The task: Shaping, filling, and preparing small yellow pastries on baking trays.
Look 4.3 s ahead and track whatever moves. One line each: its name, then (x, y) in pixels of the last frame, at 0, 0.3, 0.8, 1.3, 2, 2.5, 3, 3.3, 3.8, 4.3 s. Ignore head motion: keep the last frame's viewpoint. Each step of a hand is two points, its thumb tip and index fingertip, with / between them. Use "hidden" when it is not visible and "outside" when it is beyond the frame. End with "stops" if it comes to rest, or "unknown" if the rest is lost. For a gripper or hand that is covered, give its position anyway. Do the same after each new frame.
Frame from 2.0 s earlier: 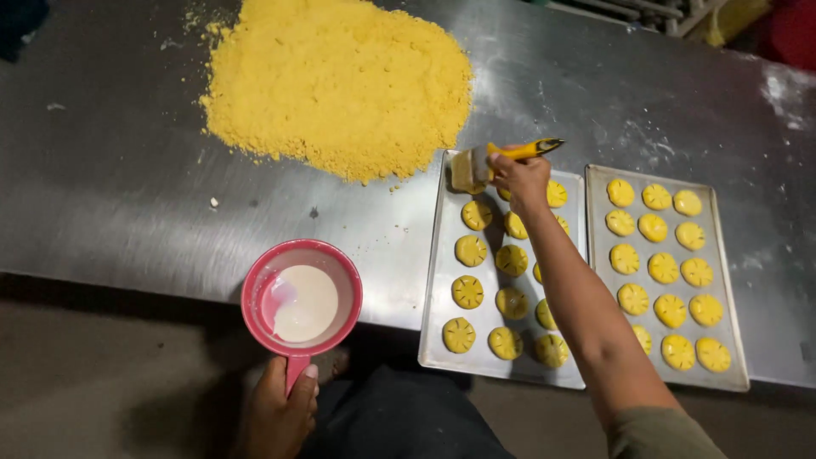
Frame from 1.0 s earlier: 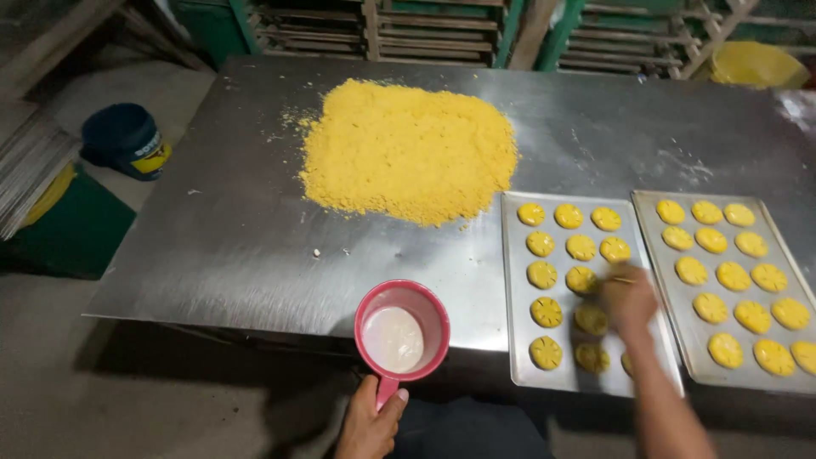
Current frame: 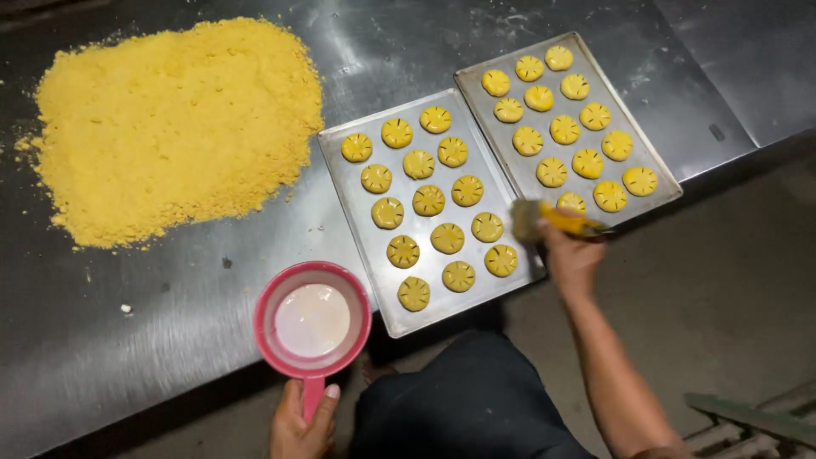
pink plastic dipper: (312, 320) (487, 262) outside (724, 58) outside stops
yellow-handled brush: (556, 221) (687, 151) outside (739, 66) hidden hidden hidden hidden hidden hidden
bright silver baking tray of pastries: (430, 208) (430, 208) (430, 208) (430, 208) (394, 209) (385, 292) (345, 339) (311, 333) (269, 262) (196, 171)
left hand: (333, 396)/(322, 380) (453, 347)/(435, 317) (670, 217)/(658, 196) (592, 245)/(577, 232) (448, 298)/(442, 290) (400, 407)/(392, 397) outside/(248, 456) outside/(209, 440) (128, 349)/(123, 338) (93, 207)/(73, 225)
right hand: (541, 224)/(552, 216) (568, 209)/(571, 188) (668, 199)/(650, 198) (684, 97)/(674, 99) (639, 143)/(637, 143) (495, 308)/(478, 294) (409, 248)/(401, 211) (404, 242)/(392, 228) (372, 187)/(379, 184) (262, 109)/(280, 99)

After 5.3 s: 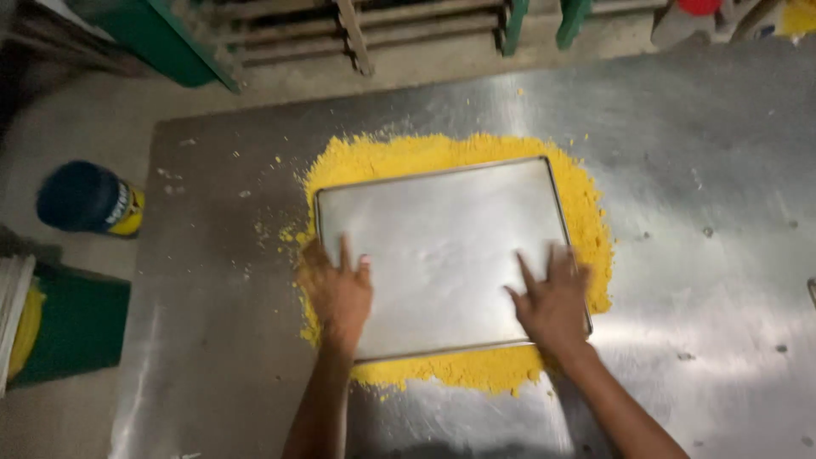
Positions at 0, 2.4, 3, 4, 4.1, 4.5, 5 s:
bright silver baking tray of pastries: (446, 259) (216, 407) stops
tarnished baking tray of pastries: hidden outside outside outside (565, 433) (471, 318) (419, 226)
left hand: (378, 263)/(356, 237) (438, 412)/(438, 397) (645, 417)/(627, 386) (404, 458)/(394, 431) (390, 436)/(382, 428) (323, 317)/(313, 318) (369, 208)/(338, 189)
right hand: (502, 295)/(511, 259) outside outside (794, 445)/(729, 425) (790, 409)/(730, 381) (596, 316)/(604, 301) (472, 213)/(487, 186)

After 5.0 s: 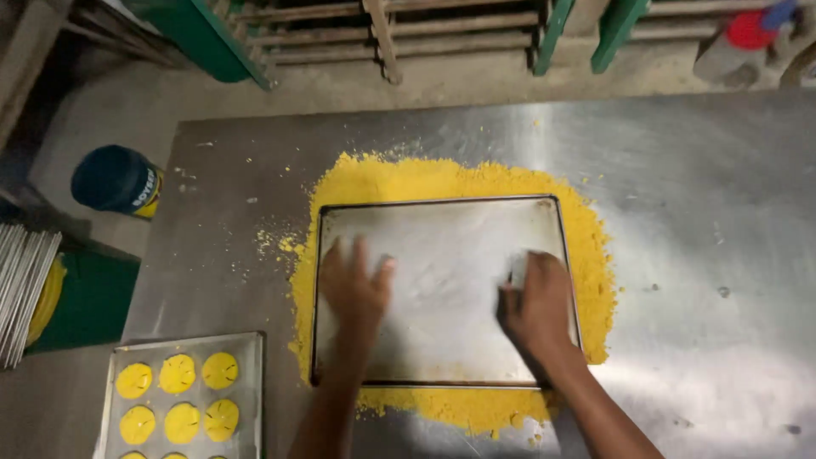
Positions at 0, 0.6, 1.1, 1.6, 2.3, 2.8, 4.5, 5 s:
tarnished baking tray of pastries: (444, 291) (459, 310) (476, 316) (485, 285) (518, 267) (493, 332) hidden hidden
left hand: (390, 260)/(358, 237) (436, 357)/(414, 317) (355, 308)/(329, 303) (366, 307)/(358, 305) (358, 251)/(356, 272) (286, 374)/(314, 330) unknown
right hand: (504, 281)/(524, 253) (452, 370)/(452, 326) (581, 280)/(598, 278) (597, 230)/(607, 235) (670, 220)/(662, 236) (739, 294)/(698, 316) unknown

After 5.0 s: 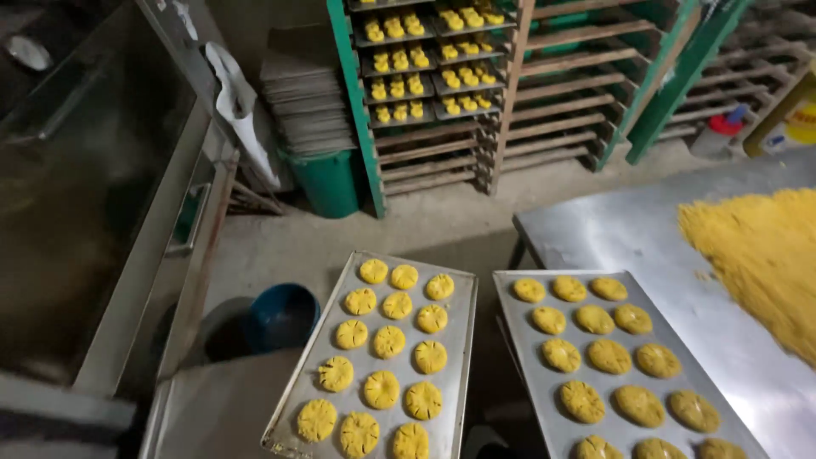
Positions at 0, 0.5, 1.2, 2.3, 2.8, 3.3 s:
bright silver baking tray of pastries: hidden (624, 307) (768, 333) (703, 196) (703, 196) hidden
tarnished baking tray of pastries: hidden (411, 362) (570, 282) (530, 222) (530, 222) hidden

